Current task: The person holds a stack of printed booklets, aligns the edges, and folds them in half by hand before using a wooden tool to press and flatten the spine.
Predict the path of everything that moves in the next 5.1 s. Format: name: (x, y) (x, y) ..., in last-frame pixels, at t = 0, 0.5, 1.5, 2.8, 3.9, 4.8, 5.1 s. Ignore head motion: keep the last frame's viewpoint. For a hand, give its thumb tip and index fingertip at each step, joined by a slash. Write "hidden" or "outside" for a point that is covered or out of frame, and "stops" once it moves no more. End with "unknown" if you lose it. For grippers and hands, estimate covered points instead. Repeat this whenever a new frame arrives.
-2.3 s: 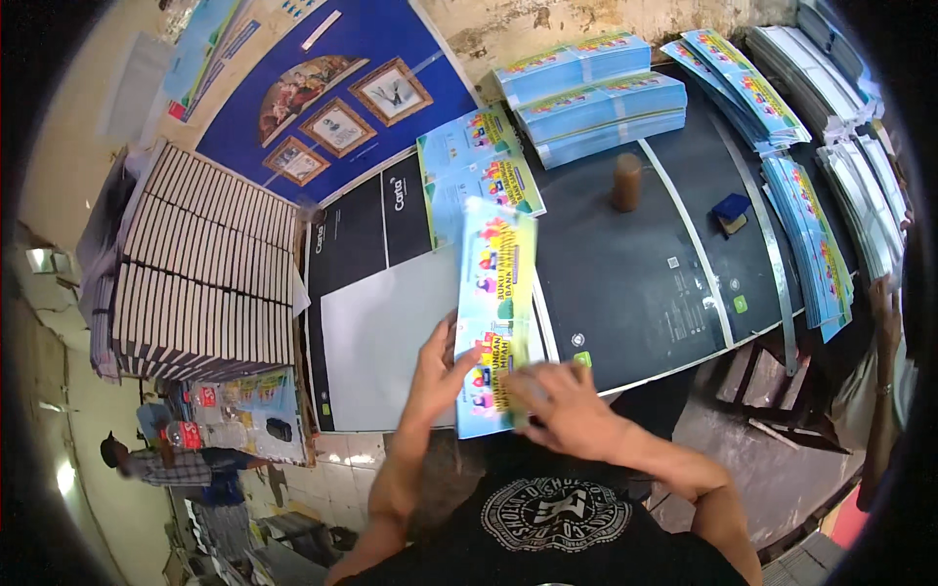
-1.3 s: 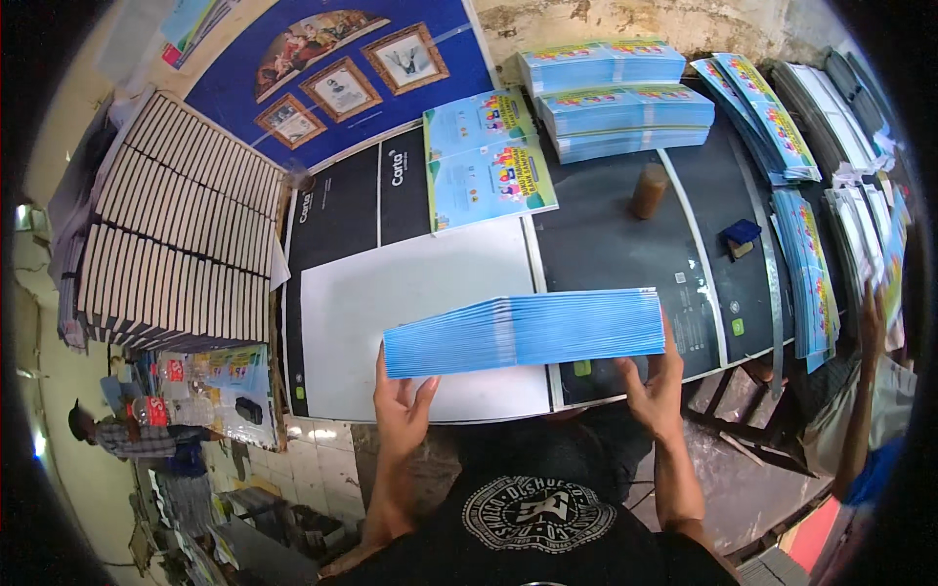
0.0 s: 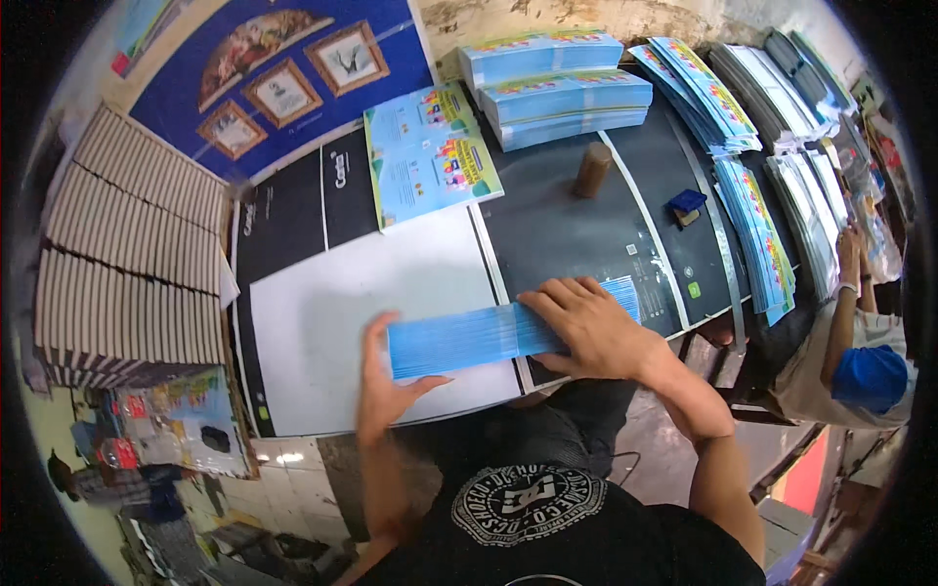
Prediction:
banded bundle of folded blue booklet covers: (506, 333) (528, 333) (507, 344) (548, 85) (556, 74) stops
left hand: (443, 377)/(390, 317) (451, 385)/(433, 323) (401, 375)/(380, 348) (463, 66)/(454, 84) (388, 199)/(358, 200) (431, 216)/(422, 200) (424, 206)/(422, 195)
right hand: (544, 355)/(526, 298) (617, 346)/(610, 284) (610, 339)/(612, 300) (650, 67)/(639, 69) (548, 169)/(546, 164) (489, 189)/(503, 171) (490, 188)/(503, 171)

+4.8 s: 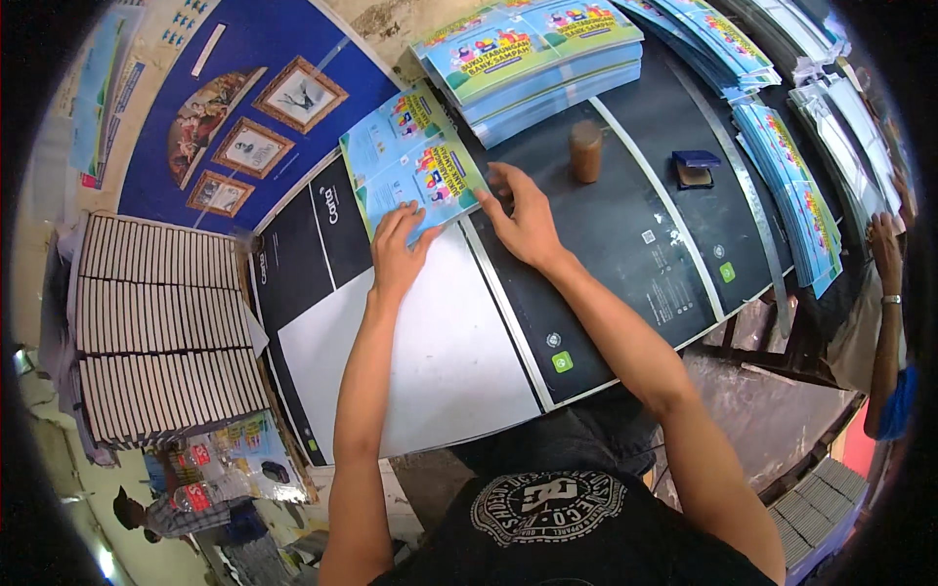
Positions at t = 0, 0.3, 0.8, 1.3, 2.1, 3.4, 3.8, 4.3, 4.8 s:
batch of printed cover sheets with white backs: (410, 161) (409, 158) (329, 170) (435, 332) (520, 350) (533, 374) (537, 388) (534, 383) (535, 380)
left hand: (433, 229)/(421, 215) (424, 221)/(418, 211) (261, 233)/(269, 233) (308, 398)/(343, 397) (437, 383)/(423, 373) (476, 430)/(469, 424) (480, 471)/(459, 451) (469, 479)/(452, 452) (451, 465)/(418, 438)
right hand: (482, 195)/(495, 168) (482, 193)/(495, 168) (473, 202)/(492, 165) (561, 323)/(558, 312) (605, 330)/(611, 313) (607, 394)/(619, 372) (621, 454)/(648, 391) (641, 434)/(648, 393) (664, 397)/(669, 365)

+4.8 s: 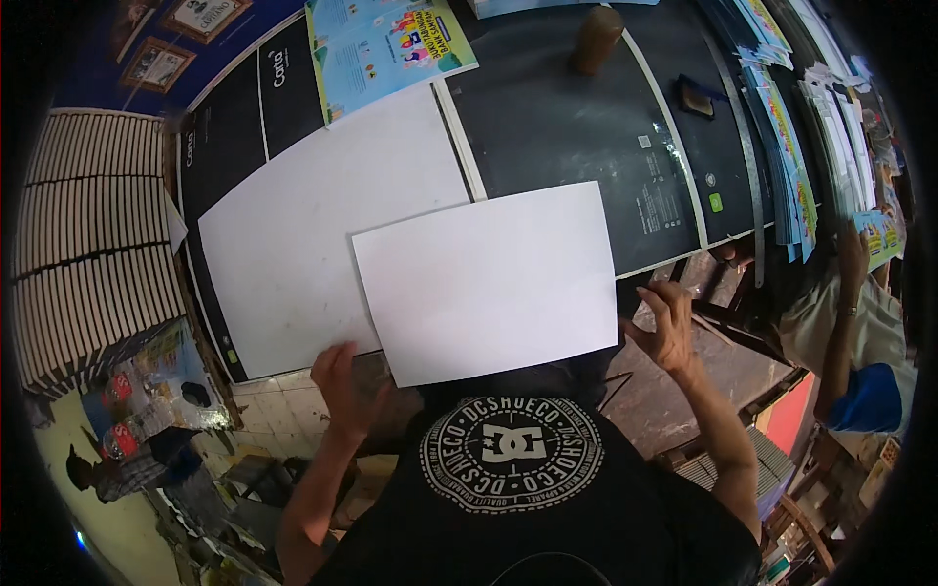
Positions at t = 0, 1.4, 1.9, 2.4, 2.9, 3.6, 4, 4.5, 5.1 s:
batch of printed cover sheets with white backs: (488, 283) (491, 283) (497, 284) (492, 277) (490, 248) (493, 228) (483, 226) (476, 223) (468, 224)
left hand: (388, 378)/(352, 344) (388, 335)/(379, 315) (384, 332)/(377, 314) (383, 328)/(374, 309) (392, 290)/(380, 301) (398, 279)/(392, 283) (397, 281)/(387, 290) (394, 281)/(385, 284) (352, 289)/(318, 233)
right hand: (627, 320)/(641, 284) (607, 288)/(602, 253) (614, 276)/(608, 236) (606, 270)/(611, 211) (580, 244)/(602, 173) (407, 251)/(426, 165) (406, 232)/(437, 165) (406, 235)/(434, 171) (406, 231)/(431, 183)

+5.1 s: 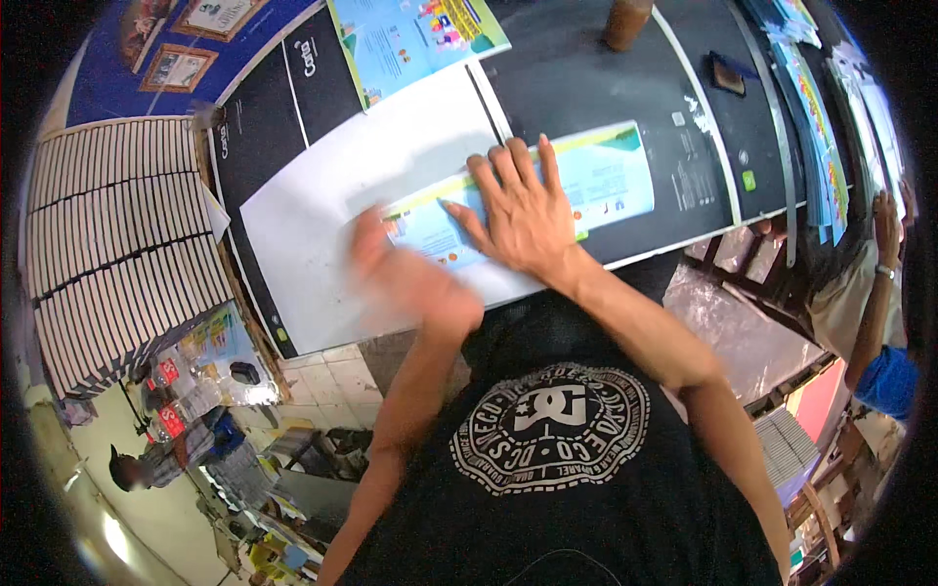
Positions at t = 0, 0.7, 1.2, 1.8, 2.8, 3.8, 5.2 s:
batch of printed cover sheets with white backs: (516, 198) (530, 204) (531, 204) (524, 204) (555, 187) (505, 189) (545, 182)
left hand: (415, 263)/(379, 212) (496, 198)/(476, 173) (486, 180)/(482, 165) (362, 197)/(345, 154) (540, 188)/(516, 146) (505, 189)/(470, 151) (507, 185)/(494, 152)
right hand: (459, 207)/(481, 160) (471, 403)/(431, 321) (512, 186)/(533, 163) (509, 181)/(537, 158) (519, 453)/(467, 338) (539, 423)/(494, 261) (509, 289)/(485, 140)

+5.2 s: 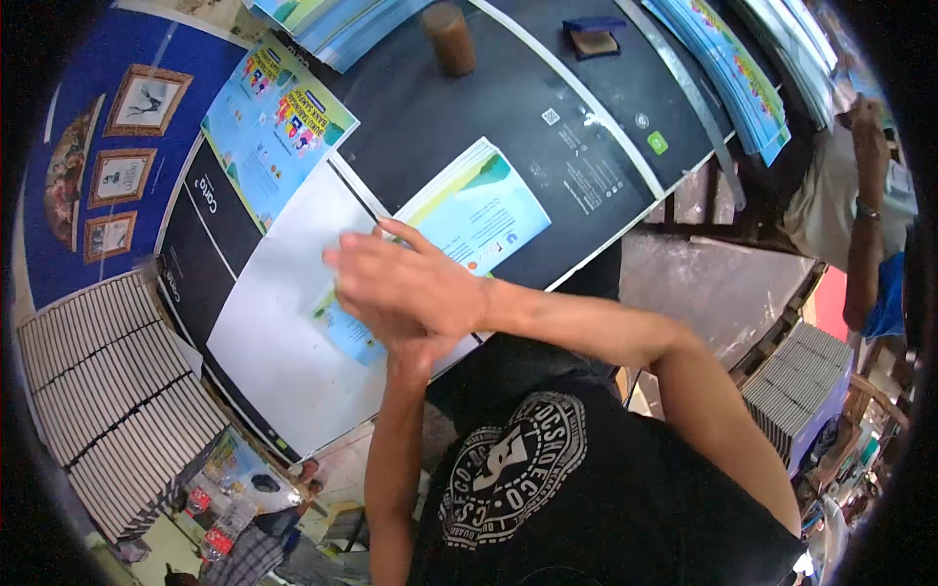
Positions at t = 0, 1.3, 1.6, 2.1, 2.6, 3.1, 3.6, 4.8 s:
batch of printed cover sheets with white backs: (437, 242) (422, 251) (424, 246) (428, 244) (418, 242) (418, 242) (410, 247) (410, 239)
left hand: (401, 262)/(376, 235) (402, 254)/(366, 228) (399, 253)/(370, 222) (398, 249)/(370, 222) (398, 251)/(370, 221) (416, 248)/(365, 224) (398, 244)/(370, 219) (353, 264)/(334, 246)
right hand: (407, 385)/(334, 254) (424, 327)/(377, 201) (468, 353)/(381, 203) (480, 348)/(393, 211) (414, 260)/(399, 167) (406, 336)/(352, 205) (400, 206)/(407, 152) (392, 434)/(321, 360)

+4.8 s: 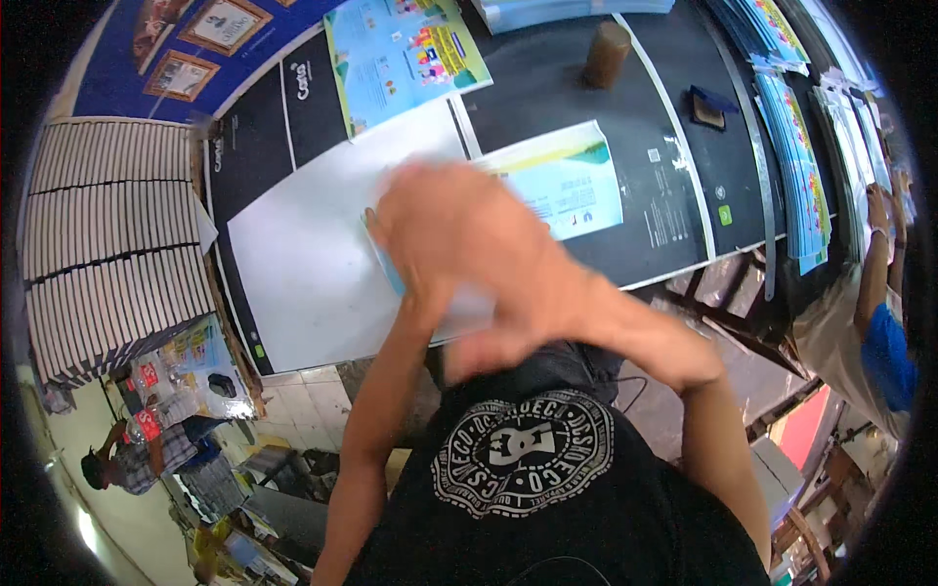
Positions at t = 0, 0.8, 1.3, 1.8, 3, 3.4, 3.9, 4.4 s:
batch of printed cover sheets with white backs: (498, 202) (486, 201) (482, 202) (479, 200) (476, 196) (476, 194) (489, 178) (493, 180)
left hand: (436, 200)/(425, 177) (435, 200)/(411, 170) (414, 182)/(388, 156) (364, 204)/(338, 178) (457, 172)/(437, 151) (447, 171)/(430, 152) (486, 163)/(463, 132) (488, 161)/(466, 126)
right hand: (448, 361)/(411, 260) (449, 214)/(453, 154) (467, 170)/(453, 139) (455, 189)/(451, 149) (436, 285)/(412, 166) (488, 215)/(490, 104) (517, 245)/(459, 109) (565, 252)/(536, 72)

